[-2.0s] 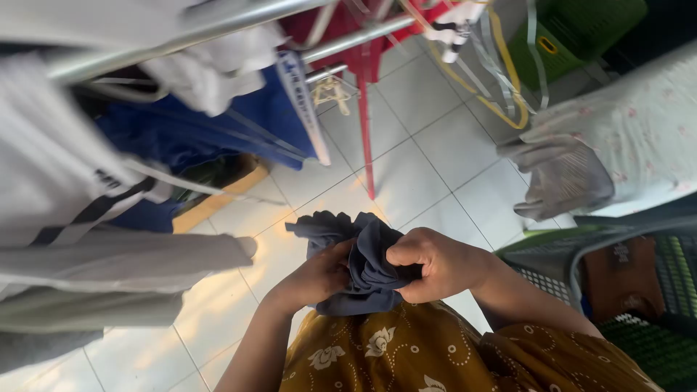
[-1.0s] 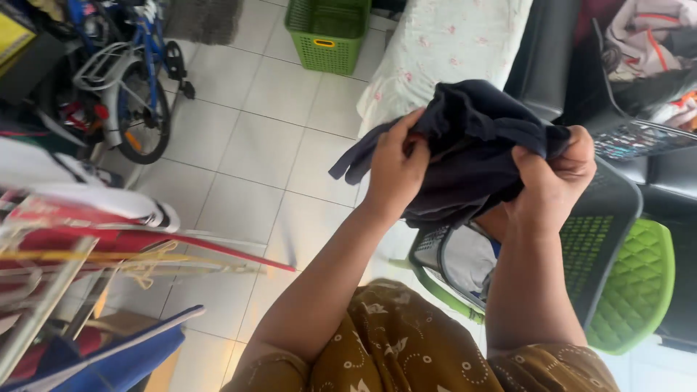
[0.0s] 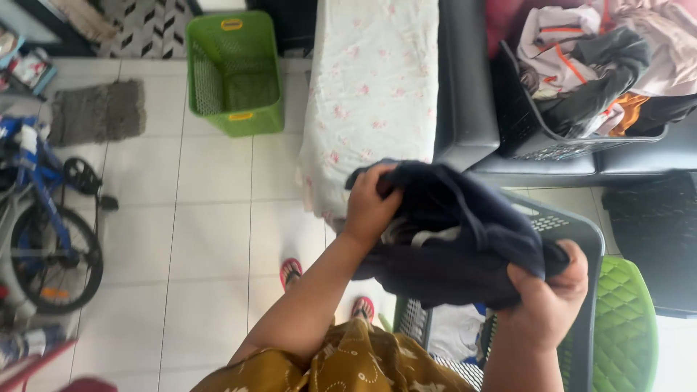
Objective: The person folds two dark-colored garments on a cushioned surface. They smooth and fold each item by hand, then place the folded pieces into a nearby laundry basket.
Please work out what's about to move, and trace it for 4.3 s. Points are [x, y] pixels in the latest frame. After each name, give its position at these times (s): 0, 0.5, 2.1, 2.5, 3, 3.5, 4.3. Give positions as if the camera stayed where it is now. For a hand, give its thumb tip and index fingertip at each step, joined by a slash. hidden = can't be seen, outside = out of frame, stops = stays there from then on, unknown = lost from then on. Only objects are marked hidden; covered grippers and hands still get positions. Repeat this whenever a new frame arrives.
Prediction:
navy blue printed T-shirt: [457, 234] [322, 124] outside outside outside outside [380, 76]
left hand: [399, 187]/[392, 166] [247, 84]/[239, 80] outside outside outside outside [345, 34]/[351, 28]
right hand: [519, 274]/[540, 258] [367, 108]/[380, 96] outside outside outside [430, 130]/[438, 137] [353, 145]/[366, 153]

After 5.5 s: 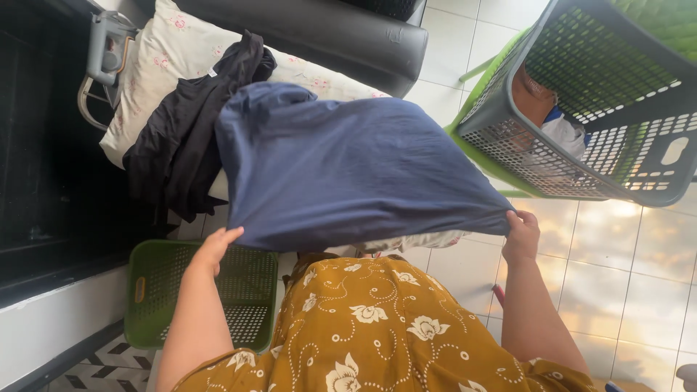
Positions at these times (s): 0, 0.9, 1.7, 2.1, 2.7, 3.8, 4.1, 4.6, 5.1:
navy blue printed T-shirt: [348, 174] [374, 145] [398, 124] [354, 75] [339, 151] [341, 143] [339, 119] [337, 124] [346, 145]
left hand: [243, 230]/[222, 230] [205, 161]/[209, 158] outside [101, 45]/[91, 21] [235, 215]/[222, 214] [208, 183]/[214, 187] [232, 108]/[226, 97] [238, 150]/[226, 143] [230, 185]/[221, 190]
right hand: [507, 213]/[508, 212] [577, 156]/[577, 140] outside [632, 224]/[636, 217] [423, 258]/[430, 260] [450, 228]/[452, 221] [466, 182]/[470, 180] [435, 198]/[434, 204] [462, 225]/[465, 231]

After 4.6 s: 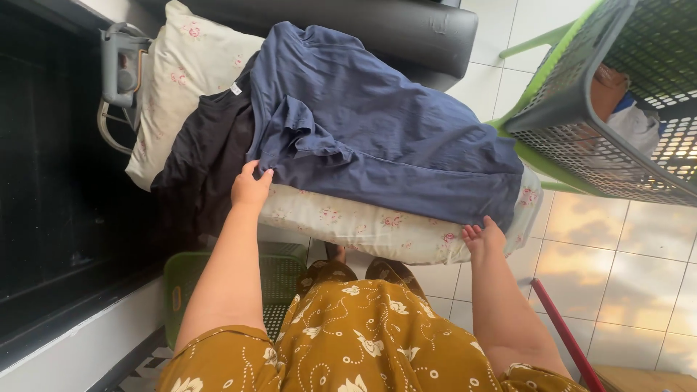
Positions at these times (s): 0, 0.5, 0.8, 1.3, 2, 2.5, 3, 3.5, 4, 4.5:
navy blue printed T-shirt: [376, 136] [387, 161] [377, 163] [384, 157] [382, 160] [384, 160] [384, 153] [396, 157] [399, 153] [388, 187]
left hand: [270, 172]/[256, 164] [265, 211]/[255, 216] [253, 218]/[250, 218] [299, 203]/[308, 203] [292, 181]/[296, 190] [303, 206]/[283, 179] [314, 214]/[316, 183] [302, 108]/[290, 84] [279, 90]/[277, 88] [260, 155]/[272, 136]
right hand: [486, 214]/[483, 220] [517, 245]/[520, 251] [450, 217]/[456, 201] [357, 158]/[360, 159] [349, 201]/[359, 194] [349, 200]/[358, 180] [368, 213]/[360, 195] [492, 127]/[481, 96] [559, 136]/[558, 131] [504, 225]/[499, 206]

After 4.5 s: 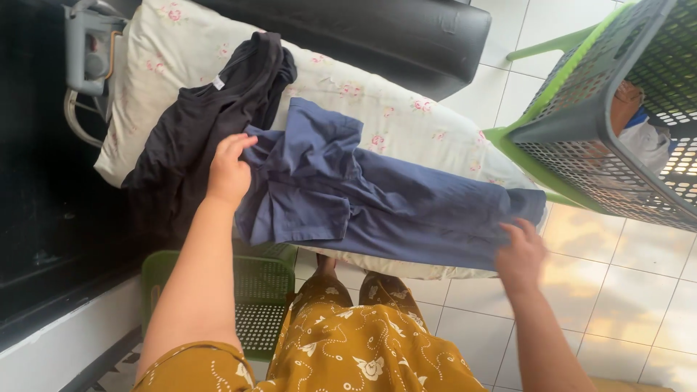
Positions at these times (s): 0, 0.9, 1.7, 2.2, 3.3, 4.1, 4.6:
navy blue printed T-shirt: [381, 201] [373, 200] [378, 199] [387, 206] [378, 204] [391, 205] [358, 203]
left hand: [241, 161]/[254, 141] [254, 127]/[252, 122] [265, 191]/[259, 194] [322, 201]/[326, 171] [439, 225]/[445, 195] [449, 229]/[453, 207] [400, 203]/[405, 181]
right hand: [503, 246]/[499, 226] [338, 249]/[322, 239] [346, 206]/[338, 196] [355, 210]/[352, 190] [517, 233]/[522, 236] [516, 241]/[523, 226] [432, 226]/[437, 197]

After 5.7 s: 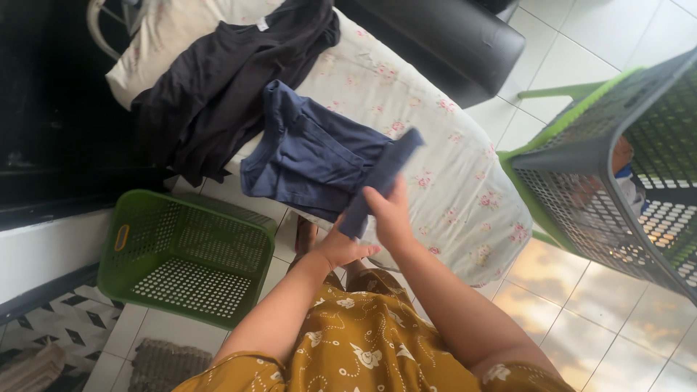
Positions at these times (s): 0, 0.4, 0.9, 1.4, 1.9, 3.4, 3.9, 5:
navy blue printed T-shirt: [332, 161] [313, 152] [345, 194] [655, 226] [687, 148] [631, 161] stops
charcoal T-shirt with white tag: [223, 87] [223, 87] [223, 87] [223, 87] [223, 87] [271, 104] [354, 201] [483, 226]
left hand: [374, 248]/[366, 204] [317, 206]/[328, 204] [350, 248]/[362, 254] [463, 196]/[461, 191] [536, 197]/[535, 189] [291, 196]/[291, 184] [337, 177]/[335, 152] [459, 260]/[474, 255]
right hand: [366, 191]/[379, 166] [319, 169]/[330, 144] [381, 203]/[374, 196] [693, 254]/[696, 231] [640, 176]/[649, 160] [337, 173]/[327, 172] [381, 228]/[371, 204] [492, 244]/[497, 223]

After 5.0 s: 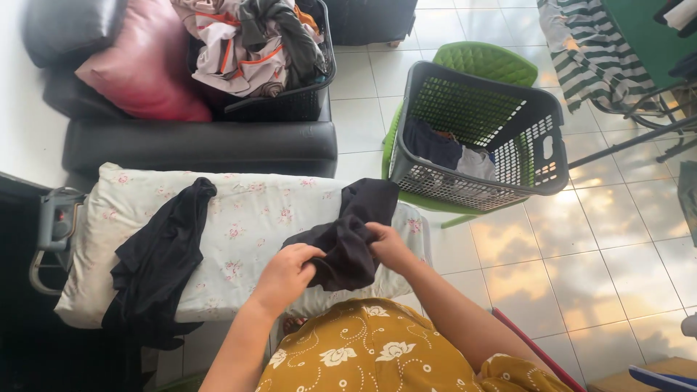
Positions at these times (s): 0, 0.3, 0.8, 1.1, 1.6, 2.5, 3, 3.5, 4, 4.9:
charcoal T-shirt with white tag: [348, 240] [339, 233] [318, 252] [279, 255] [252, 244] [270, 252] [299, 207] [273, 177] [284, 240] [284, 216]
left hand: [309, 265]/[319, 257] [299, 286]/[299, 246] [297, 286]/[299, 268] [240, 299]/[242, 283] [112, 238]/[110, 227] [123, 253]/[124, 243] [79, 182]/[70, 177] [30, 255]/[24, 249] [169, 343]/[176, 339] [167, 253]/[170, 255]
right hand: [363, 246]/[356, 232] [351, 247]/[352, 232] [321, 286]/[306, 250] [340, 267]/[333, 256] [415, 197]/[412, 192] [424, 197]/[422, 180] [511, 120]/[513, 108] [509, 203]/[506, 186] [418, 314]/[414, 305] [403, 243]/[402, 238]

